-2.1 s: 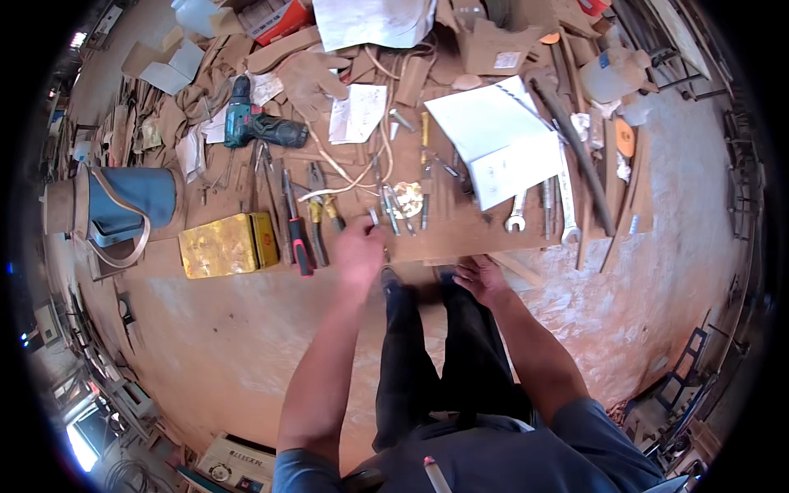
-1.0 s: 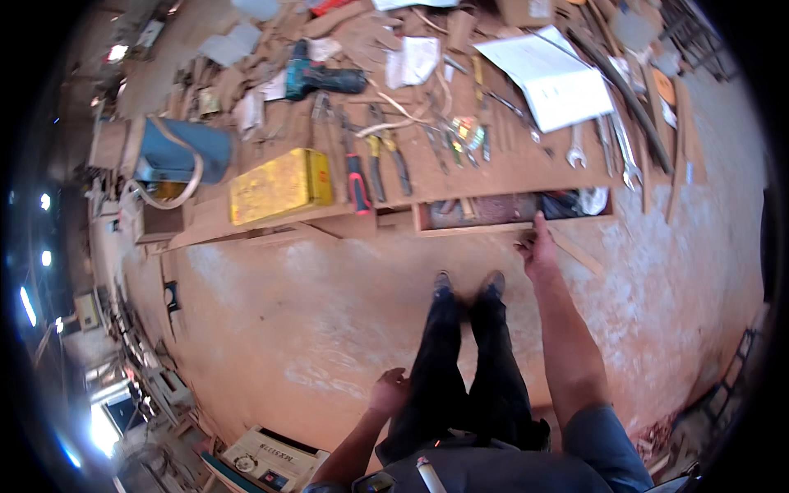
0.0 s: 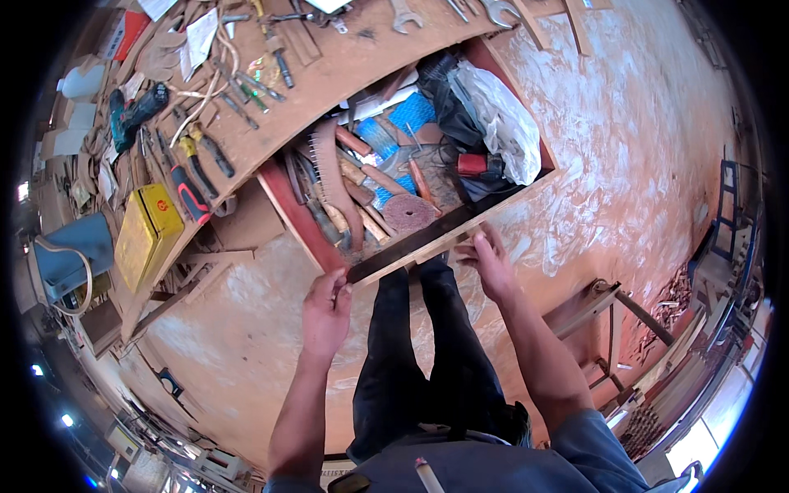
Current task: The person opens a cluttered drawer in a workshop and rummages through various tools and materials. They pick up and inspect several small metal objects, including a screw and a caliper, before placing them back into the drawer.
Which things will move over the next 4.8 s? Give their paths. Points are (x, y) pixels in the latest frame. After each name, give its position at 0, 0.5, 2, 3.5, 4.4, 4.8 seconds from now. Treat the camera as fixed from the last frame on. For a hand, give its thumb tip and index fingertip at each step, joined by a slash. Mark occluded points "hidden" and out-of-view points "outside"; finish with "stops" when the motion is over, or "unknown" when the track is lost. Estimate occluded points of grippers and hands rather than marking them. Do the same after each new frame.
curved wooden tool with metal teeth: (332, 179) (332, 179) (300, 196) (301, 209) stops
left hand: (345, 290)/(341, 271) (363, 206)/(368, 185) (342, 244)/(338, 234) (334, 187)/(346, 172) (328, 208)/(333, 189) (312, 178)/(316, 161)
right hand: (475, 233)/(472, 227) (429, 345)/(442, 326) (424, 340)/(432, 332) stops

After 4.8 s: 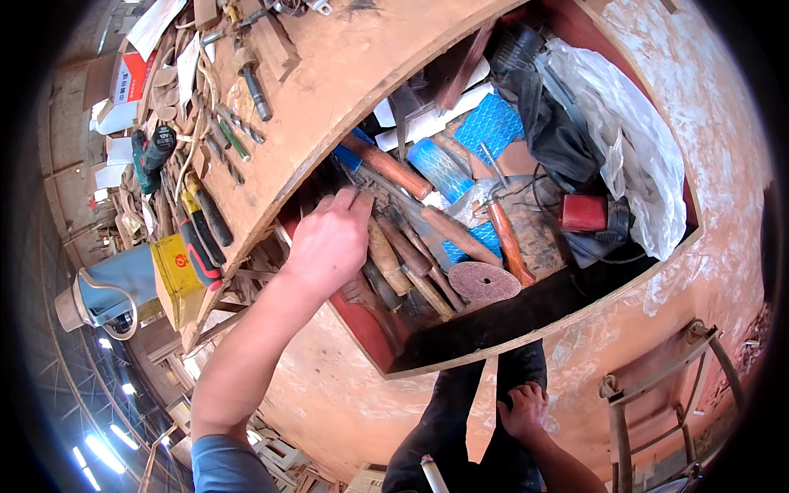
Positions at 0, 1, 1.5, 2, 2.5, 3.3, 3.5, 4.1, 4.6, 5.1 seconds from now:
short metal drill bit: hidden hidden (372, 211) (386, 227) (377, 253) (325, 336) (393, 333) (352, 196) hidden hidden
left hand: (357, 225)/(362, 202) (359, 182)/(362, 191) (384, 236)/(385, 235) (383, 245)/(381, 240) (374, 271)/(367, 268) (336, 361)/(335, 360) (390, 335)/(396, 335) (361, 203)/(365, 202) (346, 227)/(349, 190) (364, 200)/(357, 196)
right hand: (501, 405)/(510, 395) (505, 398)/(513, 390) (507, 396)/(516, 386) (507, 395)/(516, 385) (510, 392)/(518, 380) (552, 394)/(558, 380) (540, 403)/(545, 396) unknown

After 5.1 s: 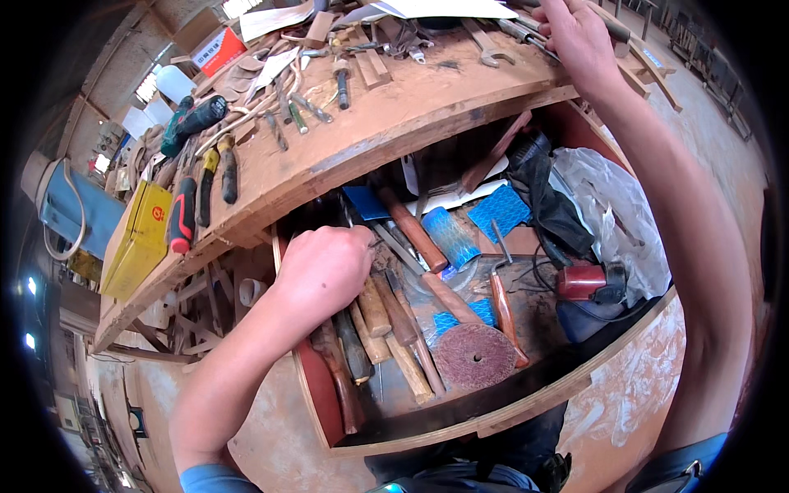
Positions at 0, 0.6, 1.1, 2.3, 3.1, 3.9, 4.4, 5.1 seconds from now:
chisel with reddish wooden handle: (413, 232) (413, 232) (423, 260) (369, 235) (394, 285) stops
left hand: (366, 254)/(359, 251) (394, 255)/(391, 243) (403, 256)/(411, 243) (386, 293)/(383, 276) (365, 209)/(364, 204) (375, 191)/(372, 191) (376, 189)/(370, 186) (402, 201)/(408, 206)
right hand: outside outside/(531, 2) (533, 1)/(524, 2) (533, 4)/(529, 4) (528, 4)/(526, 6) (527, 3)/(523, 7) (526, 5)/(524, 8) (521, 6)/(521, 9)

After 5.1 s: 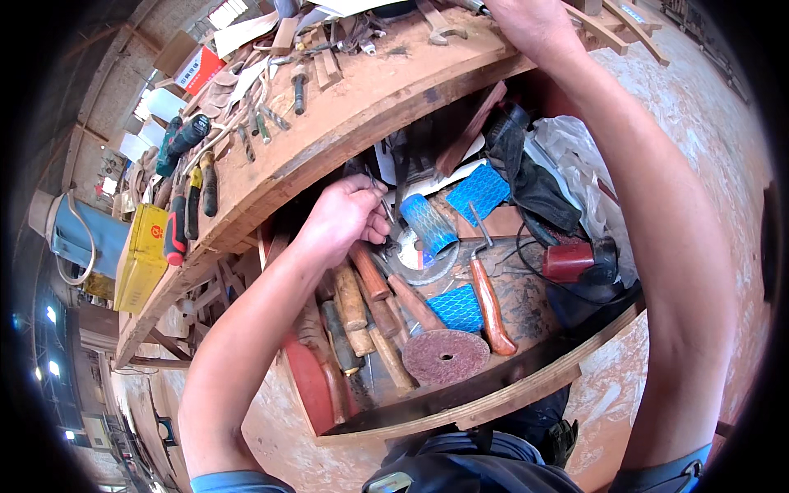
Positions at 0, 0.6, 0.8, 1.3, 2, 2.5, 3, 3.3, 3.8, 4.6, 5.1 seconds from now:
thin metal bit: (381, 201) (380, 214) (380, 216) (384, 224) (381, 240) (376, 237) (377, 226) (379, 226) (363, 223) (412, 247) (420, 251)
left hand: (380, 192)/(387, 196) (378, 214)/(383, 216) (381, 222)/(382, 222) (388, 227)/(380, 230) (378, 226)/(373, 221) (373, 227)/(383, 214) (370, 226)/(381, 223) (374, 230)/(382, 226) (354, 227)/(362, 220) (387, 253)/(398, 246) (396, 269)/(412, 252)

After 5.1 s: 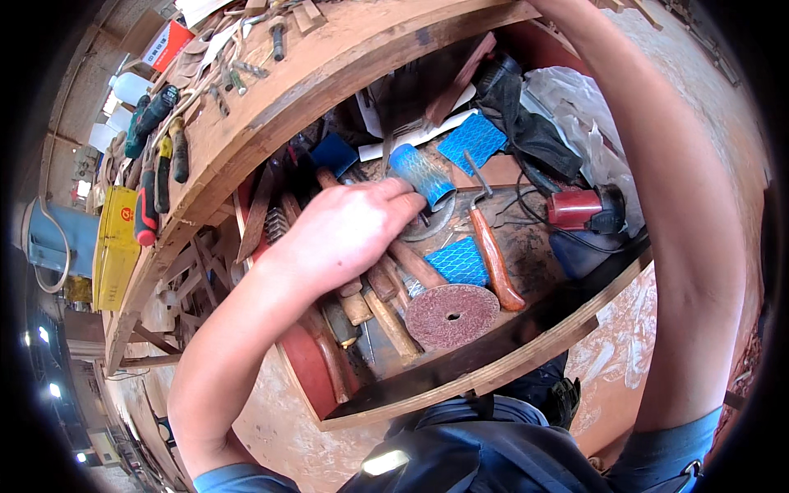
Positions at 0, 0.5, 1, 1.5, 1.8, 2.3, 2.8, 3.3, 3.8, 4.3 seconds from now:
left hand: (388, 226)/(404, 207) (339, 280)/(354, 248) (351, 203)/(337, 189) (359, 186)/(336, 195) (341, 151)/(336, 149) (335, 99)/(337, 83) (330, 84)/(321, 63) (318, 95)/(313, 78) (328, 92)/(324, 78) (366, 163)/(369, 154)

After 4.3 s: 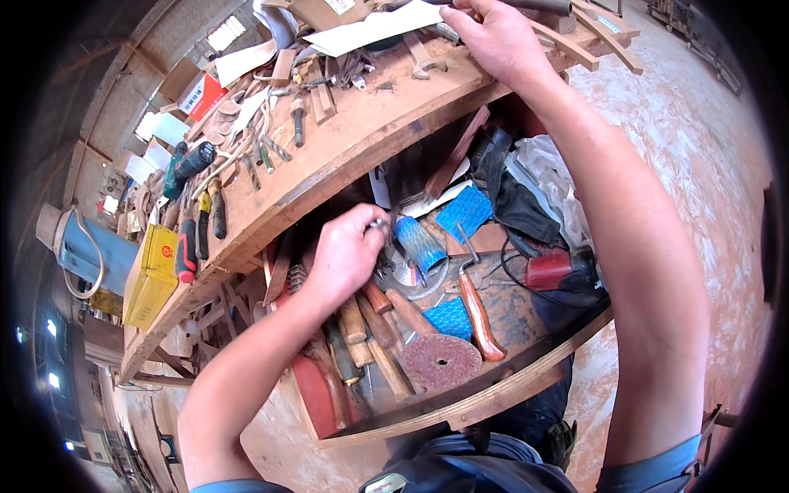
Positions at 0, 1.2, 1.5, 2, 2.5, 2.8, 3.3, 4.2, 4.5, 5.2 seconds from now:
steel drill bit: (376, 223) (279, 255) (278, 256) (281, 255) (271, 299) hidden hidden hidden hidden hidden
hinged wooden caliper: (277, 274) (277, 274) (277, 274) (277, 274) (277, 274) (277, 274) (280, 259) (337, 260) (344, 262) (347, 255)
left hand: (376, 229)/(379, 221) (260, 255)/(271, 255) (260, 255)/(273, 257) (268, 257)/(274, 249) (259, 286)/(264, 268) (281, 285)/(278, 271) (286, 283)/(264, 287) (403, 297)/(397, 288) (410, 313)/(403, 306) (406, 312)/(396, 297)
right hand: (445, 10)/(454, 7) (456, 16)/(466, 10) (456, 16)/(467, 10) (457, 14)/(467, 9) (462, 7)/(469, 6) (458, 2)/(460, 5) (448, 4)/(447, 8) (465, 4)/(470, 0) (467, 4)/(470, 1) (459, 5)/(465, 7)

